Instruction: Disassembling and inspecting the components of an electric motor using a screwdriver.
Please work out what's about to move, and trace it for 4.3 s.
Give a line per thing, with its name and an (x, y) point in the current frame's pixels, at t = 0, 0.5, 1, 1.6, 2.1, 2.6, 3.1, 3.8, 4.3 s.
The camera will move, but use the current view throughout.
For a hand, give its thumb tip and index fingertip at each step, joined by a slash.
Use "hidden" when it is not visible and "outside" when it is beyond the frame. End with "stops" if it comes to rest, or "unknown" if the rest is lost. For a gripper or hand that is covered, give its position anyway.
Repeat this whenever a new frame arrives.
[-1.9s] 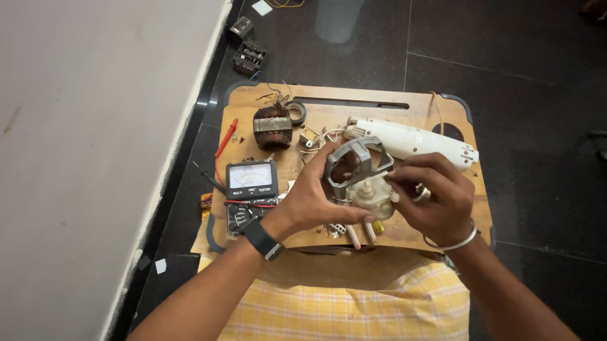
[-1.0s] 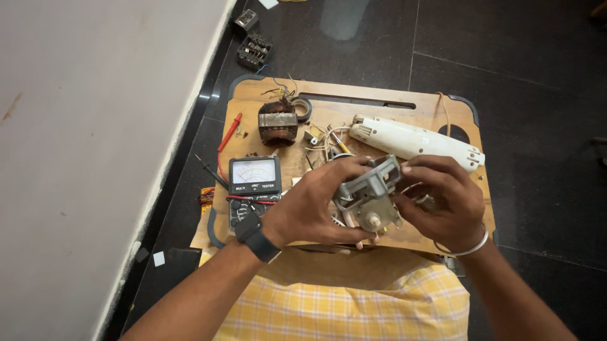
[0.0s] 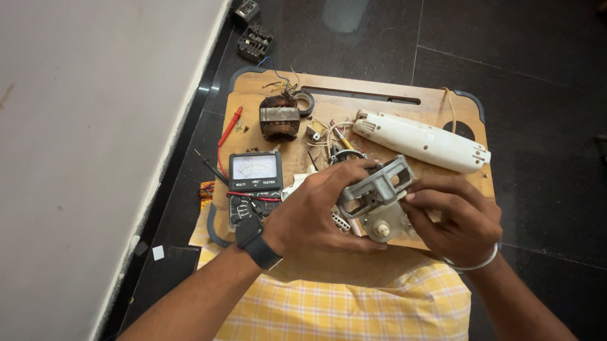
metal motor end housing with white plastic gearbox: (378, 197) (377, 196) (369, 189) (368, 184) (371, 174) (368, 170) (367, 175) (367, 176) (353, 160)
left hand: (379, 253)/(376, 182) (380, 255)/(379, 183) (379, 226)/(369, 170) (371, 189)/(361, 171) (371, 175)/(379, 163) (367, 164)/(378, 155) (356, 160)/(385, 161) (361, 170)/(385, 164) (334, 145)/(368, 141)
right hand: (403, 201)/(413, 197) (402, 200)/(413, 196) (409, 195)/(404, 181) (395, 195)/(403, 174) (399, 169)/(406, 162) (396, 168)/(397, 160) (395, 180)/(393, 167) (393, 177)/(398, 172) (384, 189)/(391, 184)

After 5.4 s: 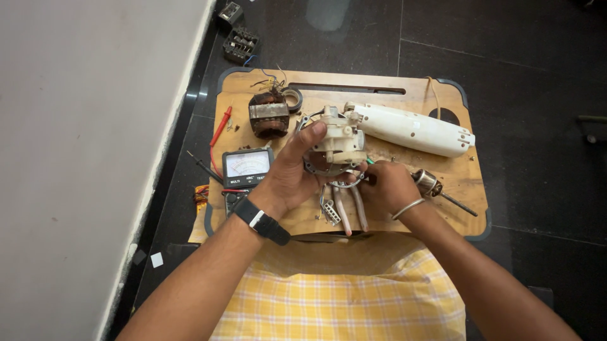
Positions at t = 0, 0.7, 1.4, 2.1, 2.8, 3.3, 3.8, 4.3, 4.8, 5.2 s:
metal motor end housing with white plastic gearbox: (336, 143) (334, 142) (344, 151) (350, 158) (348, 154) (333, 140) stops
yellow-handled screwdriver: (382, 192) (382, 192) (382, 192) (382, 192) (382, 192) (382, 192) (373, 186) (424, 104) (412, 108) (402, 110)
left hand: (317, 127)/(351, 128) (308, 122)/(352, 125) (329, 149)/(358, 133) (344, 157)/(366, 143) (338, 147)/(361, 138) (307, 128)/(349, 122) (305, 131)/(345, 120) (313, 137)/(348, 123) stops
right hand: (360, 186)/(363, 177) (364, 181)/(368, 178) (391, 167)/(393, 160) (373, 170)/(379, 168) (374, 169)/(373, 162) (392, 201)/(397, 193) (396, 202)/(403, 195) (482, 91)/(467, 86) (451, 90)/(483, 69) (429, 97)/(465, 75)

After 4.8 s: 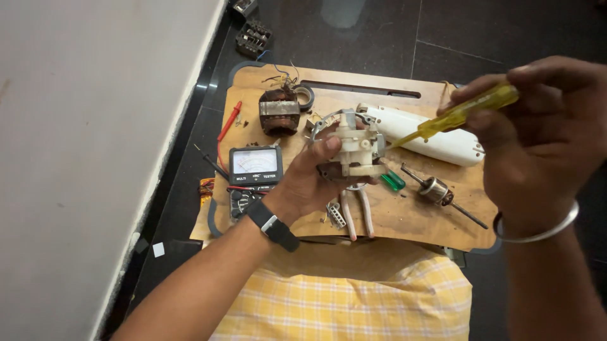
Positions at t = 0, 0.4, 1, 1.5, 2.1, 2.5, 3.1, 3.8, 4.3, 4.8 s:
yellow-handled screwdriver: (451, 119) (441, 122) (446, 128) (437, 137) (448, 151) (440, 154) (438, 147) (442, 155) (441, 154) (437, 162)
left hand: (334, 139)/(367, 128) (331, 137)/(366, 128) (332, 136)/(365, 125) (333, 137)/(367, 125) (341, 139)/(366, 129) (345, 144)/(368, 130) (340, 141)/(365, 128) (349, 153)/(366, 130) (330, 135)/(363, 124) (339, 140)/(361, 122)
right hand: (481, 98)/(519, 76) (457, 104)/(500, 82) (462, 105)/(505, 84) (447, 126)/(495, 96) (444, 153)/(487, 128) (416, 149)/(438, 139) (429, 150)/(448, 131) (417, 152)/(449, 137) (421, 159)/(436, 138) (422, 165)/(456, 170)

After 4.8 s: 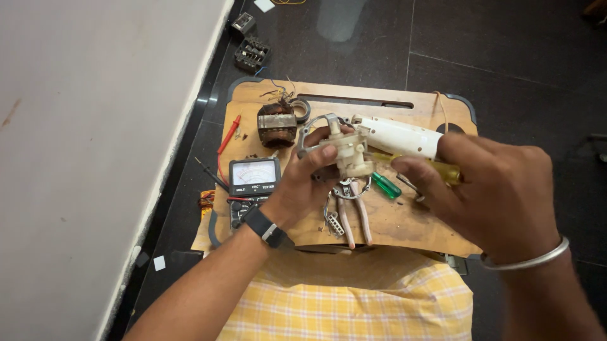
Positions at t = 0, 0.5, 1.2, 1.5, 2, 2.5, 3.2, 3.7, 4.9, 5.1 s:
yellow-handled screwdriver: (414, 166) (413, 154) (411, 155) (419, 163) (422, 150) hidden hidden hidden (403, 204) (396, 211)
left hand: (329, 150)/(351, 132) (331, 148)/(353, 133) (326, 147)/(348, 133) (337, 157)/(355, 136) (342, 161)/(356, 136) (330, 146)/(347, 128) (309, 132)/(343, 130) (309, 131)/(345, 127) (311, 135)/(344, 123) (304, 133)/(344, 124)
right hand: (410, 171)/(443, 175) (401, 163)/(405, 142) (405, 164)/(420, 150) (412, 176)/(436, 158) (421, 136)/(436, 140) (412, 158)/(422, 162) (400, 174)/(404, 170) (393, 171)/(399, 166) (374, 193)/(373, 180) (366, 193)/(365, 181)

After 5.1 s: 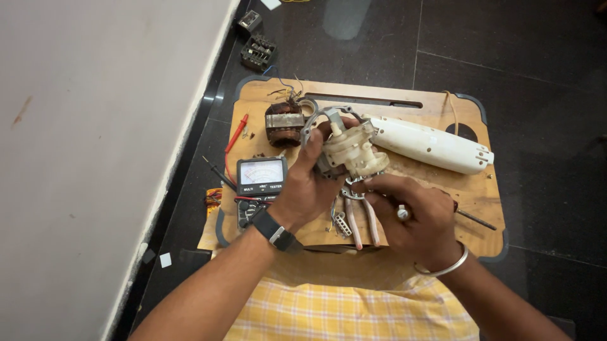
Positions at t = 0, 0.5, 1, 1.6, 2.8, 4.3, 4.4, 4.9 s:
metal motor end housing with white plastic gearbox: (343, 145) (347, 146) (355, 161) (352, 159) (341, 154) (324, 129) stops
yellow-handled screwdriver: (403, 212) (387, 223) (408, 205) (412, 194) (413, 214) (395, 153) stops
left hand: (311, 133)/(351, 124) (324, 138)/(356, 125) (335, 153)/(360, 145) (336, 153)/(357, 140) (321, 143)/(348, 135) (321, 129)/(332, 123) (321, 129)/(333, 125) (323, 130)/(330, 118)
right hand: (372, 194)/(372, 182) (352, 202)/(360, 193) (357, 193)/(368, 188) (356, 187)/(358, 178) (438, 183)/(425, 185) (396, 158)/(402, 146) (394, 160)/(400, 147) (393, 164)/(402, 151)

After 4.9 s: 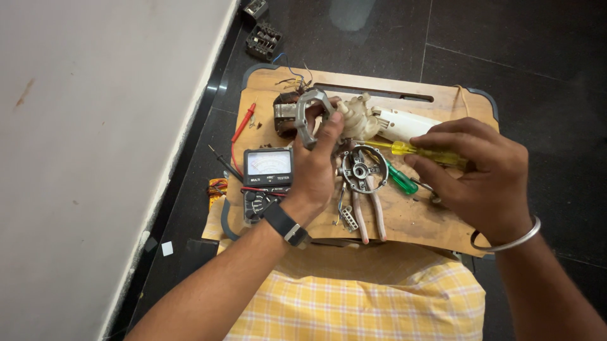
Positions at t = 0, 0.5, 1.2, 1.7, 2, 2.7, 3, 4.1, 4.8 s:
metal motor end housing with white plastic gearbox: (337, 118) (329, 118) (338, 119) (342, 123) (343, 124) (347, 128) stops
yellow-handled screwdriver: (411, 150) (397, 164) (400, 146) (401, 146) (402, 148) (402, 152) (394, 156) stops
left hand: (337, 120)/(343, 108) (335, 118)/(345, 112) (344, 120)/(354, 116) (351, 122)/(358, 118) (353, 125)/(356, 122) (349, 120)/(364, 125) (352, 122)/(362, 124) (355, 125)/(359, 122) (354, 125)/(365, 128)
right hand: (409, 157)/(419, 144) (390, 170)/(404, 158) (408, 152)/(410, 138) (415, 144)/(413, 139) (410, 154)/(417, 143) (398, 161)/(412, 150) (399, 161)/(411, 157) (398, 157)/(417, 161) (396, 164)/(405, 159)

